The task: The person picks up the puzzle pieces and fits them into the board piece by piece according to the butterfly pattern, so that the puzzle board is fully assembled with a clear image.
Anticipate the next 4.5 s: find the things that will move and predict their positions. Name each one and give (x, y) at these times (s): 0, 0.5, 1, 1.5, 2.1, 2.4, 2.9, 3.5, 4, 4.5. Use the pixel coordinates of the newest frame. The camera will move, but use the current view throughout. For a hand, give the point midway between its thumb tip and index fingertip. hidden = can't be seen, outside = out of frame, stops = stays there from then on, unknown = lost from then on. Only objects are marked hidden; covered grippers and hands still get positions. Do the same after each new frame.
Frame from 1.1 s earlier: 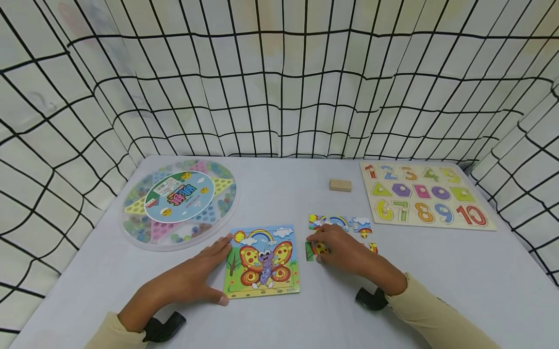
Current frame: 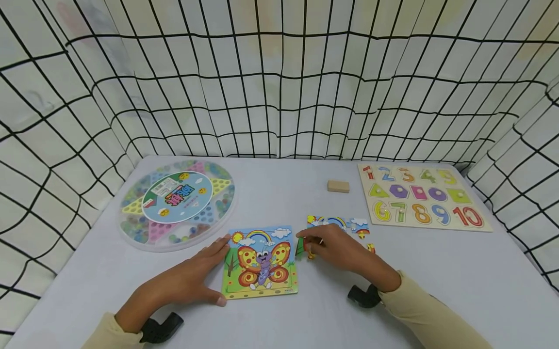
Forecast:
tree and wing puzzle piece: (305, 249) (288, 251) (275, 252) (261, 254) (247, 257) (245, 258) (241, 259) (238, 258) stops
right hand: (290, 242) (274, 243) (261, 244) (248, 248) (236, 253) (232, 254) (228, 255) stops

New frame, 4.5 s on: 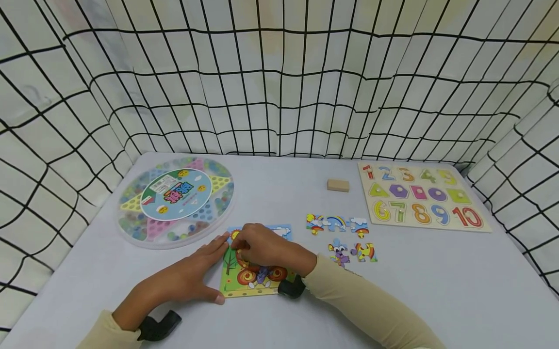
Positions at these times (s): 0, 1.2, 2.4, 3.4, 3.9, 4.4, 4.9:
right hand: (225, 251) (224, 252) (266, 233) (306, 234) (327, 236) (332, 244) (328, 247)

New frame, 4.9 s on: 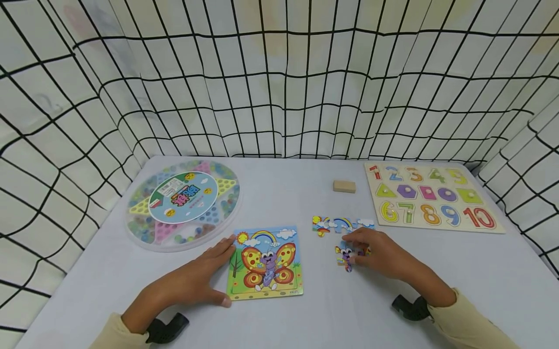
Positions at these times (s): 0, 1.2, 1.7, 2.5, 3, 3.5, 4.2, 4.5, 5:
butterfly face puzzle piece: (347, 256) (344, 258) (344, 257) (332, 256) (319, 254) (300, 251) (281, 253) (274, 254) (267, 260)
right hand: (335, 249) (331, 252) (331, 247) (318, 244) (305, 242) (286, 236) (266, 238) (261, 241) (253, 249)

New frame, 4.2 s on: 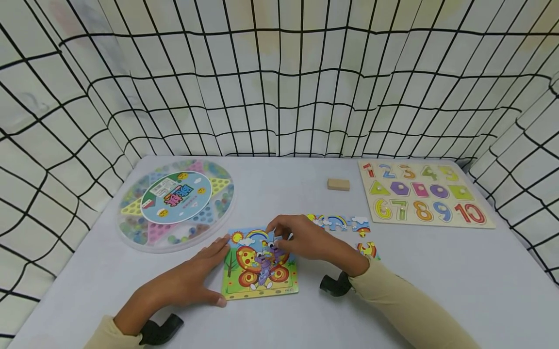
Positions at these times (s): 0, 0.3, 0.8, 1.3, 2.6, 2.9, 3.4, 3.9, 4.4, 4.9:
butterfly face puzzle piece: (276, 252) (268, 253) (262, 259) stops
right hand: (260, 238) (255, 241) (248, 248) (248, 248) (246, 252) (245, 253) (248, 250) (260, 241) (280, 239) (303, 239)

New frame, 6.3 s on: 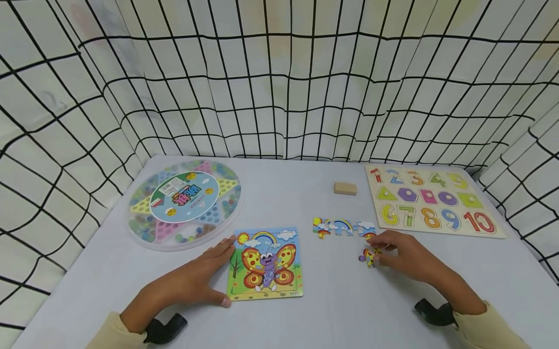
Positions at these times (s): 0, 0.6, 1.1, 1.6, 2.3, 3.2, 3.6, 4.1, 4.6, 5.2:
yellow wing puzzle piece: (371, 257) (372, 256) (374, 257) (374, 258) (368, 254) (342, 251) (328, 250) (308, 253) (290, 259) (286, 257)
right hand: (359, 249) (360, 252) (360, 254) (361, 254) (356, 251) (329, 245) (315, 245) (296, 246) (279, 254) (273, 250)

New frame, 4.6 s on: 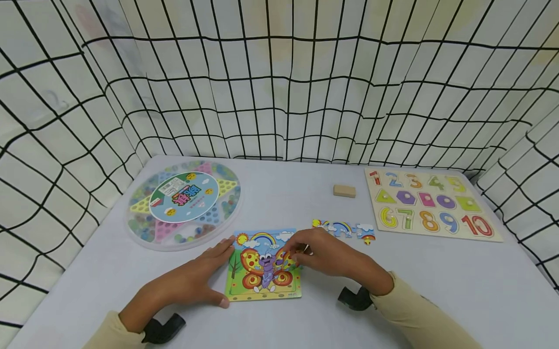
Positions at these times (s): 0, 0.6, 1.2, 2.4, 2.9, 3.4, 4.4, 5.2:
right hand: (278, 255) (272, 251) (269, 254) (268, 255) (271, 249) (291, 237) (305, 226) (306, 225)

